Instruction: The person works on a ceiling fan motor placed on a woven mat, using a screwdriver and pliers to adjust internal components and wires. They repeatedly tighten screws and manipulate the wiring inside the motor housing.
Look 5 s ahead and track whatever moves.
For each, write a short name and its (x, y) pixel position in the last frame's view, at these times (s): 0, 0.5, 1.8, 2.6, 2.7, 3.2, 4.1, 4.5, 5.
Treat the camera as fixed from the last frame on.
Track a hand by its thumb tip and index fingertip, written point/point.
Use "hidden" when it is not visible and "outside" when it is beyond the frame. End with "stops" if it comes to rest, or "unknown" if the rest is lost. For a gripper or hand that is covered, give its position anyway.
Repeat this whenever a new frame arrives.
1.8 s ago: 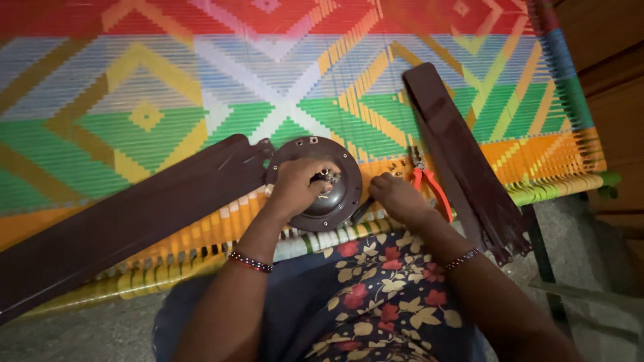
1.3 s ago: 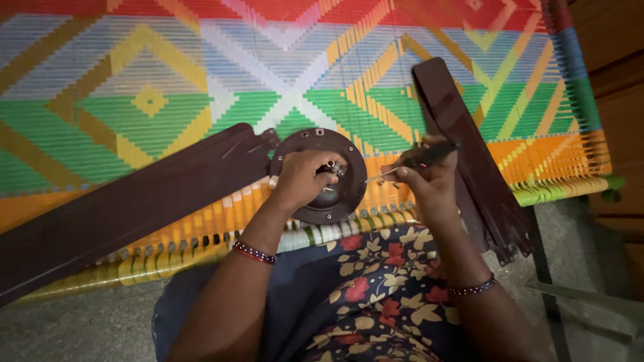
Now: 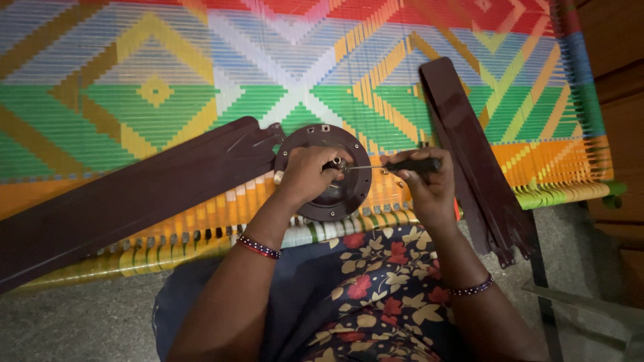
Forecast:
black-handled screwdriver: (399, 165) (399, 165) (395, 167) (396, 167) (396, 166) (395, 167) (384, 172) (377, 170) (378, 170)
right hand: (401, 170)/(416, 156) (400, 170)/(415, 157) (397, 172)/(412, 158) (400, 171)/(413, 156) (399, 171)/(413, 157) (398, 171)/(412, 157) (379, 179)/(395, 163) (375, 180)/(382, 162) (382, 178)/(388, 161)

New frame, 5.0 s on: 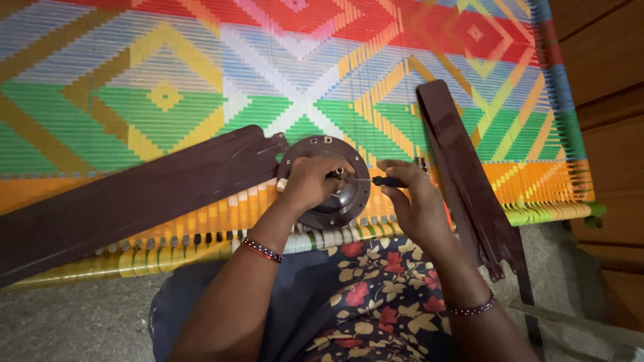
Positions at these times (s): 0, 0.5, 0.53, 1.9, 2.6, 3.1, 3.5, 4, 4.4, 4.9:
black-handled screwdriver: (379, 181) (382, 189) (381, 189) (376, 190) (373, 184) (374, 187) (375, 188) (377, 195) (377, 205) (376, 204)
right hand: (383, 188)/(390, 172) (396, 201)/(400, 200) (396, 201)/(400, 200) (382, 198)/(386, 185) (364, 195)/(379, 179) (364, 195)/(384, 180) (364, 201)/(383, 179) (374, 212)/(380, 194) (391, 228)/(379, 207) (385, 226)/(382, 202)

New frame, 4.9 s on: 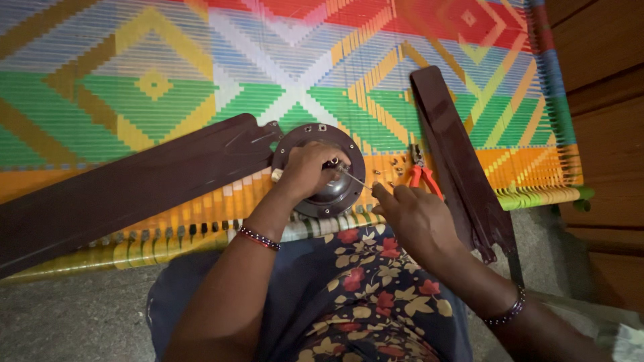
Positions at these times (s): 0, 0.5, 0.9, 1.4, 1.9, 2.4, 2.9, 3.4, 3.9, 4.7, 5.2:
right hand: (382, 211)/(378, 187) (390, 213)/(385, 199) (390, 204)/(375, 177) (388, 207)/(378, 184) (372, 199)/(374, 195) (365, 201)/(376, 198) (372, 199)/(377, 197) (374, 209)/(373, 188) (373, 207)/(370, 183) (368, 191)/(376, 187) (377, 213)/(375, 203)

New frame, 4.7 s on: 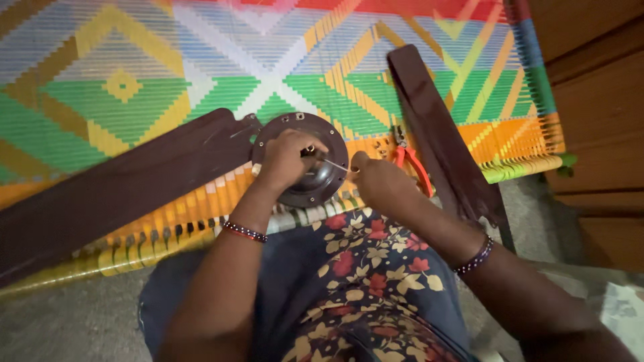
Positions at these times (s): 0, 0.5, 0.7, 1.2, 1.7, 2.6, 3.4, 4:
black-handled screwdriver: (351, 172) (346, 177) (351, 174) (344, 178) (352, 184) (356, 193) (350, 172) (335, 183)
left hand: (321, 163)/(324, 148) (318, 164)/(324, 151) (319, 165)/(324, 151) (318, 165)/(323, 152) (316, 164)/(320, 149) (313, 152)/(317, 116) (302, 181)/(303, 174) (274, 188)/(259, 152)
right hand: (348, 176)/(356, 171) (359, 197)/(357, 187) (344, 180)/(352, 180) (357, 199)/(356, 191) (341, 170)/(338, 182) (358, 194)/(345, 196) (345, 175)/(352, 168) (329, 179)/(332, 166)

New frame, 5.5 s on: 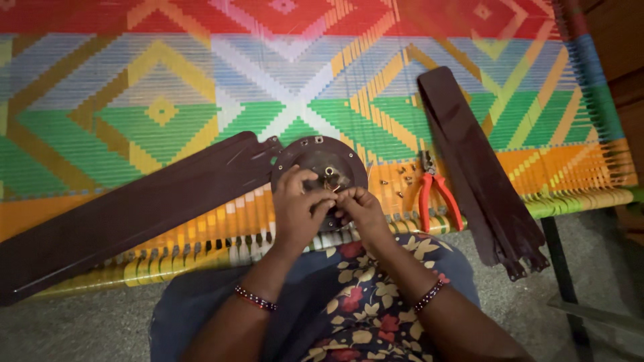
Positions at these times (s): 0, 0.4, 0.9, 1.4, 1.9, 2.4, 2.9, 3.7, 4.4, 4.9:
white cylindrical capacitor with wires: (283, 178) (289, 172) (288, 174) (290, 169) (294, 173) (294, 174) (294, 173) (283, 175) (276, 184) (273, 195)
left hand: (330, 202)/(331, 196) (327, 200)/(328, 194) (328, 199)/(325, 195) (329, 206)/(328, 194) (324, 207)/(329, 203) (317, 206)/(330, 200) (315, 206)/(329, 198) (328, 198)/(327, 196) stops
right hand: (342, 195)/(339, 199) (339, 201)/(339, 203) (339, 183)/(332, 169) (345, 192)/(346, 174) (351, 190)/(342, 181) (351, 189)/(342, 181) (351, 189)/(343, 181) (351, 195)/(347, 176) (347, 185)/(347, 177) (348, 185)/(345, 175)

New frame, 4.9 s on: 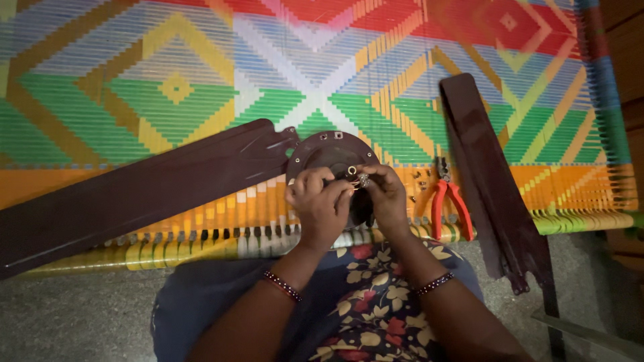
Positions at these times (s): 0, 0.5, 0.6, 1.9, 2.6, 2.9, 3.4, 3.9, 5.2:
white cylindrical capacitor with wires: (292, 184) (291, 186) (290, 186) (289, 191) (294, 200) (295, 202) (294, 201) (293, 200) (297, 206)

